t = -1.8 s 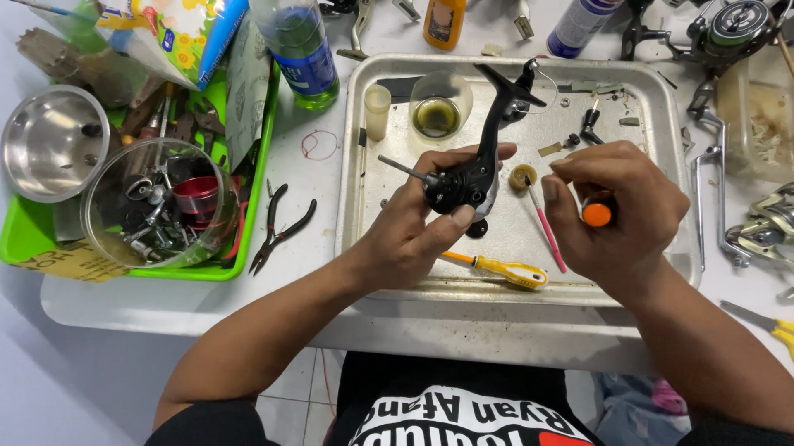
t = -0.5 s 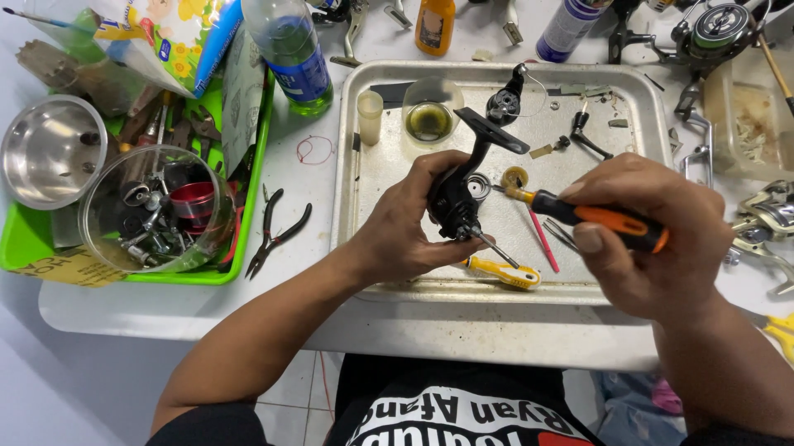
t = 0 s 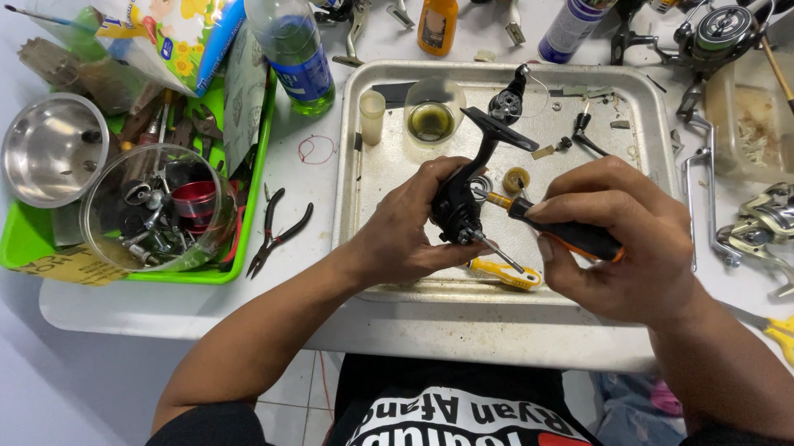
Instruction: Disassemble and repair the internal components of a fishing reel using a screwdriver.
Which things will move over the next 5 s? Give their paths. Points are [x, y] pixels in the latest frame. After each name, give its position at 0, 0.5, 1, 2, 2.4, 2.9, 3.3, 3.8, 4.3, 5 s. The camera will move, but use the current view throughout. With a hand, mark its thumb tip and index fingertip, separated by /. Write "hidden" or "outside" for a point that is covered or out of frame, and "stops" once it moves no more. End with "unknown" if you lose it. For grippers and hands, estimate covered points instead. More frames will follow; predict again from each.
black fishing reel body: [457, 204] [456, 205] [447, 199] [454, 200] [457, 201] [454, 198] [450, 195] [443, 188] [444, 191] [408, 148]
black and orange screwdriver: [558, 227] [556, 227] [546, 207] [544, 196] [547, 200] [549, 192] [547, 184] [534, 178] [540, 184] [546, 141]
left hand: [486, 254]/[471, 164] [487, 254]/[473, 163] [481, 241]/[467, 150] [485, 238]/[469, 148] [487, 238]/[474, 152] [482, 233]/[468, 144] [480, 231]/[465, 145] [473, 224]/[455, 140] [474, 225]/[458, 141] [440, 185]/[418, 107]
right hand: [539, 228]/[542, 210] [538, 226]/[537, 212] [542, 226]/[521, 203] [533, 209]/[540, 178] [541, 220]/[542, 185] [541, 213]/[556, 173] [544, 209]/[560, 161] [549, 189]/[560, 191] [535, 209]/[571, 159] [576, 151]/[558, 159]

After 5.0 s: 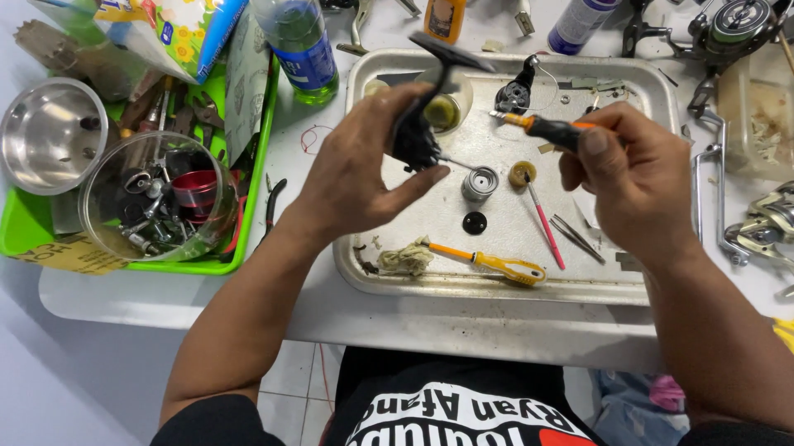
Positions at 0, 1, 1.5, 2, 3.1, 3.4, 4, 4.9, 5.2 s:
black fishing reel body: [414, 136] [343, 87] [334, 89] [333, 91] [393, 110] [418, 111] [449, 137] [464, 153] [465, 158]
black and orange screwdriver: [556, 131] [664, 72] [470, 249] [488, 181] [565, 265] [566, 269] [576, 211] [549, 189] [549, 183]
small dirty rag: [403, 259] [403, 259] [403, 259] [423, 184] [413, 231] stops
left hand: [447, 174]/[425, 94] [330, 67]/[333, 57] [300, 62]/[331, 72] [296, 63]/[331, 70] [366, 98]/[390, 90] [392, 96]/[410, 110] [420, 138]/[433, 124] [435, 164]/[444, 133] [435, 167]/[449, 138]
right hand: [587, 141]/[566, 150] [668, 69]/[662, 52] [454, 267]/[429, 227] [443, 187]/[459, 178] [560, 275]/[547, 260] [558, 274]/[548, 266] [521, 192]/[530, 182] [492, 192]/[497, 183] [488, 191]/[503, 183]

